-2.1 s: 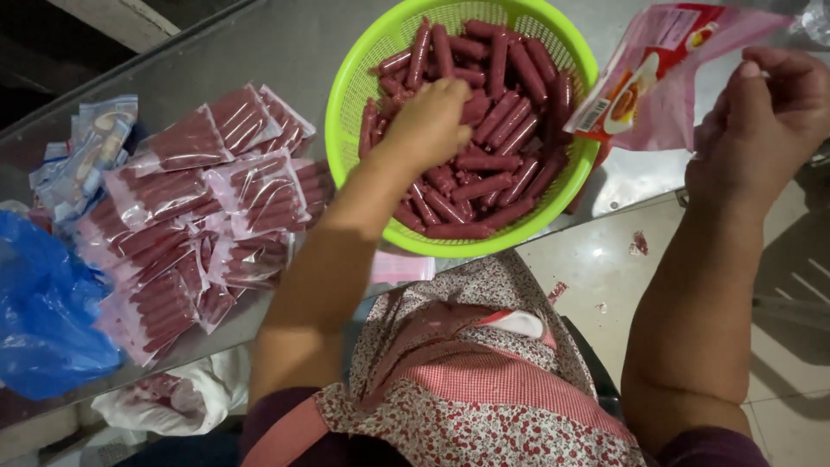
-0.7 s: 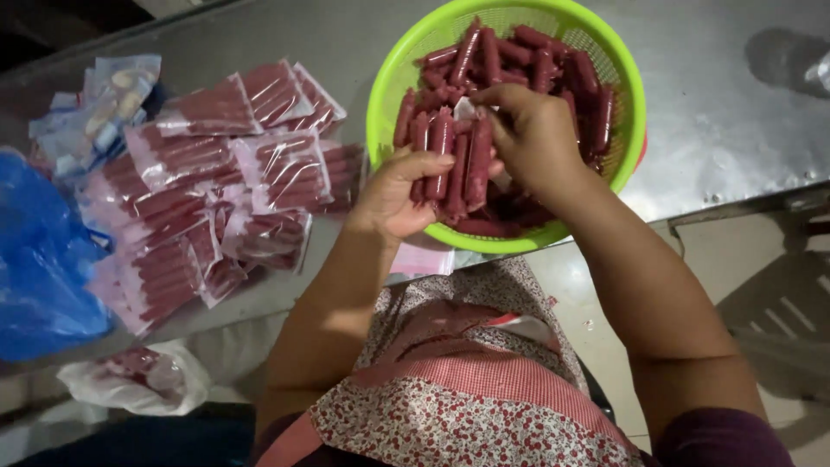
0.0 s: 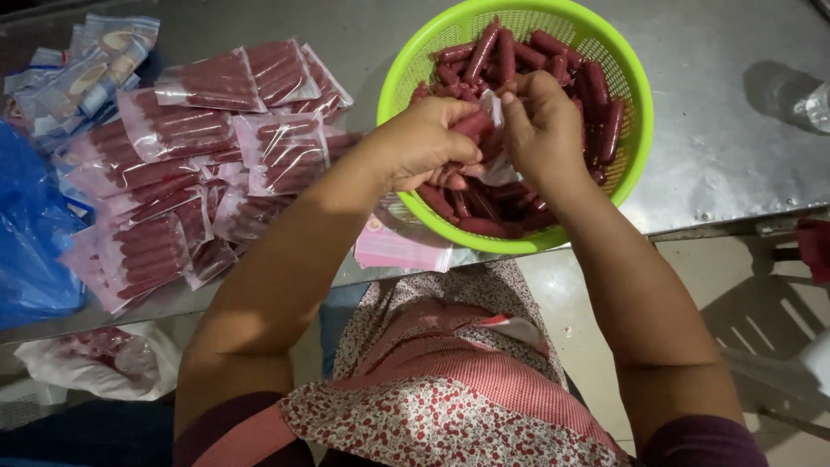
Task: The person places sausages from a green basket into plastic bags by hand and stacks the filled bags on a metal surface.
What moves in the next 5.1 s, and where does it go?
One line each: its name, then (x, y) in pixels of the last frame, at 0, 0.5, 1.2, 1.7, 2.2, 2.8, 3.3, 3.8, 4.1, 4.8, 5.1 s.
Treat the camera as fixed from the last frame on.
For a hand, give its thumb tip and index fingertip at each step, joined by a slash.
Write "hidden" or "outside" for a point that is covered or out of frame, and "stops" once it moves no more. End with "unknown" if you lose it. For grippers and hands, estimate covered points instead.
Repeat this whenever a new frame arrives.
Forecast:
pink printed plastic bag: (494, 136) (493, 143) (508, 130) (488, 141) (498, 144) (486, 144) (500, 131) (500, 143) (485, 151) (256, 116) (247, 149)
bunch of red sausages: (469, 130) (488, 130) (508, 143) (483, 145) (489, 149) (480, 148) (493, 135) (492, 145) (477, 164) (254, 121) (253, 152)
left hand: (479, 158)/(484, 111) (483, 118)/(468, 58) (501, 135)/(515, 63) (438, 124)/(468, 71) (464, 77)/(469, 79) (450, 119)/(456, 50) (469, 128)/(443, 62) (453, 86)/(428, 51) (490, 107)/(479, 102) (198, 74)/(202, 72) (224, 133)/(204, 123)
right hand: (506, 95)/(505, 101) (515, 89)/(515, 94) (537, 145)/(506, 127) (494, 137)/(493, 110) (535, 117)/(488, 124) (578, 112)/(483, 111) (498, 150)/(484, 119) (562, 124)/(484, 85) (524, 129)/(477, 120) (560, 146)/(539, 130) (391, 282)/(378, 249)

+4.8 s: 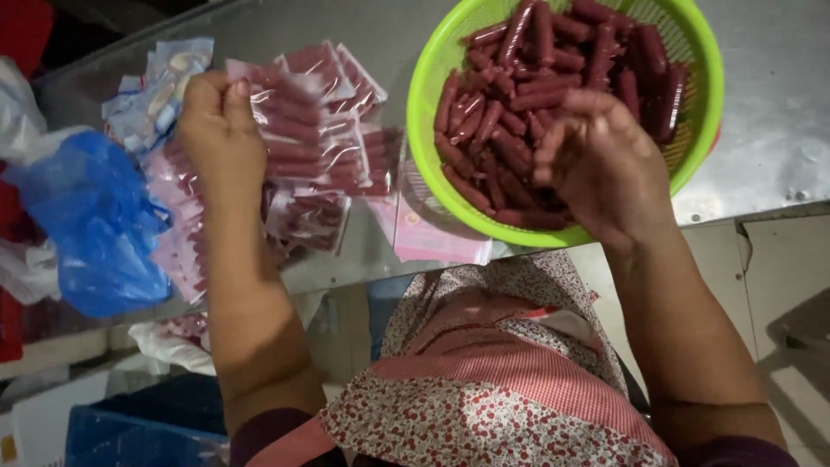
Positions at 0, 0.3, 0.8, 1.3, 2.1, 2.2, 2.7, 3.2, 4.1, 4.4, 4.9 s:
pink printed plastic bag: (288, 119) (290, 149) (305, 149) stops
pink printed plastic bag: hidden (416, 225) (415, 213) (387, 224) (496, 113) (548, 75) (641, 112) (795, 100) (740, 84) (587, 94) (559, 122)
bunch of red sausages: (288, 125) (296, 152) (311, 148) stops
bunch of red sausages: hidden hidden hidden hidden hidden hidden hidden hidden (550, 87) (498, 108) (498, 127)
left hand: (233, 86)/(237, 83) (269, 136)/(251, 128) (325, 161)/(313, 153) (366, 223)/(356, 188) (432, 126)/(368, 52) (475, 89)/(447, 17) (670, 79)/(660, 66) (628, 184)/(606, 119) (548, 136)/(558, 62) (504, 101)/(528, 77) (508, 105)/(530, 85)
right hand: (593, 127)/(570, 110) (426, 274)/(412, 241) (442, 244)/(431, 231) (408, 216)/(400, 217) (525, 111)/(530, 119) (579, 69)/(576, 69) (690, 43)/(682, 80) outside outside/(827, 35) (607, 41)/(600, 19) (545, 73)/(534, 57)

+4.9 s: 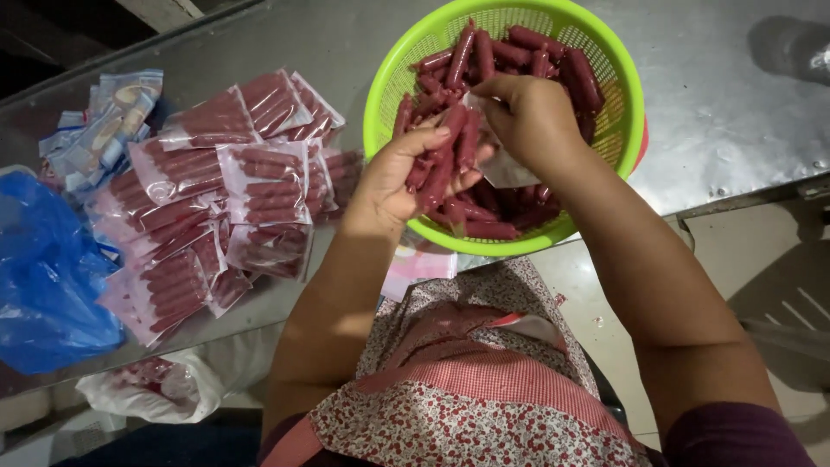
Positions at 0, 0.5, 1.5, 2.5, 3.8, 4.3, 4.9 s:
pink printed plastic bag: (499, 145) (501, 130) (478, 98) (526, 95) (520, 120) (525, 119) (525, 133)
bunch of red sausages: (444, 153) (447, 147) (481, 133) (517, 123) (510, 159) (512, 146) (512, 161)
single red sausage: hidden hidden hidden hidden (480, 121) (423, 133) (522, 107)
left hand: (449, 134)/(469, 114) (460, 111)/(476, 109) (444, 104)/(463, 45) (437, 176)/(439, 173) (462, 147)/(452, 112) (402, 155)/(393, 138) (496, 139)/(489, 121)
right hand: (482, 103)/(471, 88) (478, 99)/(472, 87) (540, 118)/(516, 21) (586, 90)/(528, 74) (544, 114)/(522, 117) (587, 100)/(527, 94) (529, 144)/(527, 124)

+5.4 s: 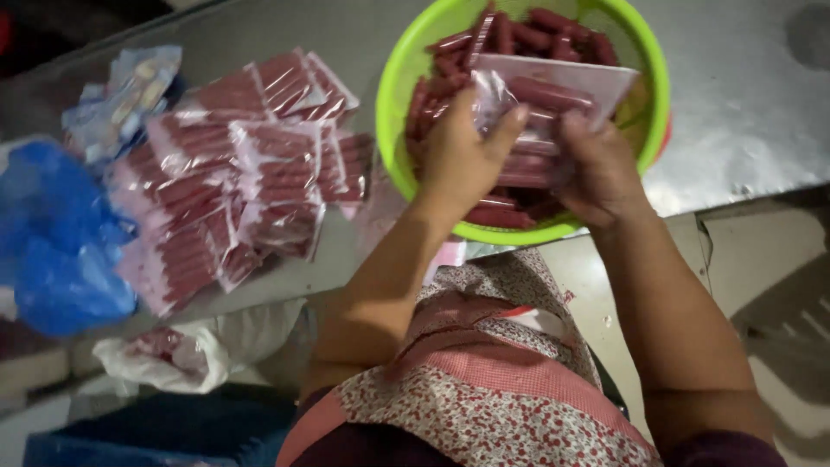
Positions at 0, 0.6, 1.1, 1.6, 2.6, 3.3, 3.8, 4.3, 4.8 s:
pink printed plastic bag: (538, 119) (294, 105) (279, 149) (277, 141) stops
pink printed plastic bag: hidden (380, 228) (380, 228) (356, 236) (531, 87) (596, 94) (588, 108) (527, 78) (508, 84)
bunch of red sausages: (529, 149) (306, 130) (290, 163) (283, 153) stops
single red sausage: (550, 95) (299, 69) (280, 115) stops
bunch of red sausages: hidden hidden hidden hidden hidden (515, 183) (514, 165) (478, 145) (475, 133)
left hand: (524, 112)/(510, 104) (256, 83)/(264, 78) (251, 140)/(225, 117) (354, 247)/(347, 219) (508, 71)/(508, 73) (467, 174)/(528, 169) (488, 179)/(515, 163) (490, 161)/(512, 134) (479, 145)/(492, 97)
right hand: (563, 120)/(559, 98) (492, 228)/(474, 228) (434, 271)/(393, 245) (389, 226)/(373, 213) (561, 50)/(567, 77) (630, 78)/(638, 45) (616, 85)/(612, 74) (520, 95)/(515, 77) (507, 96)/(500, 81)

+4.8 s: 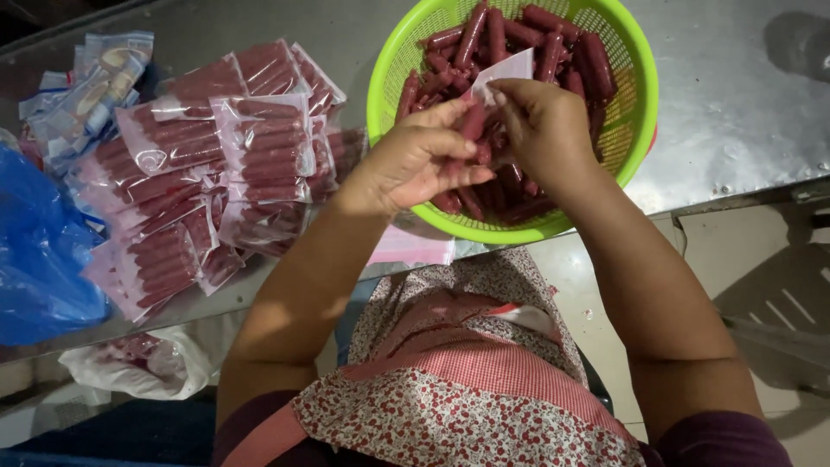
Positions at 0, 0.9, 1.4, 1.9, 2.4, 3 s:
pink printed plastic bag: (499, 88) (483, 128) (455, 145) (452, 134) (423, 133) (244, 98)
bunch of red sausages: (467, 136) (480, 145) (455, 149) (459, 144) (426, 137) (247, 98)
left hand: (471, 150)/(483, 100) (438, 110)/(487, 76) (420, 127)/(442, 100) (387, 73)/(380, 44) (403, 86)/(414, 101) (179, 54)/(186, 70)
right hand: (499, 100)/(491, 84) (510, 148)/(474, 127) (494, 157)/(462, 124) (520, 107)/(464, 99) (514, 112)/(451, 101) (406, 291)/(359, 257)

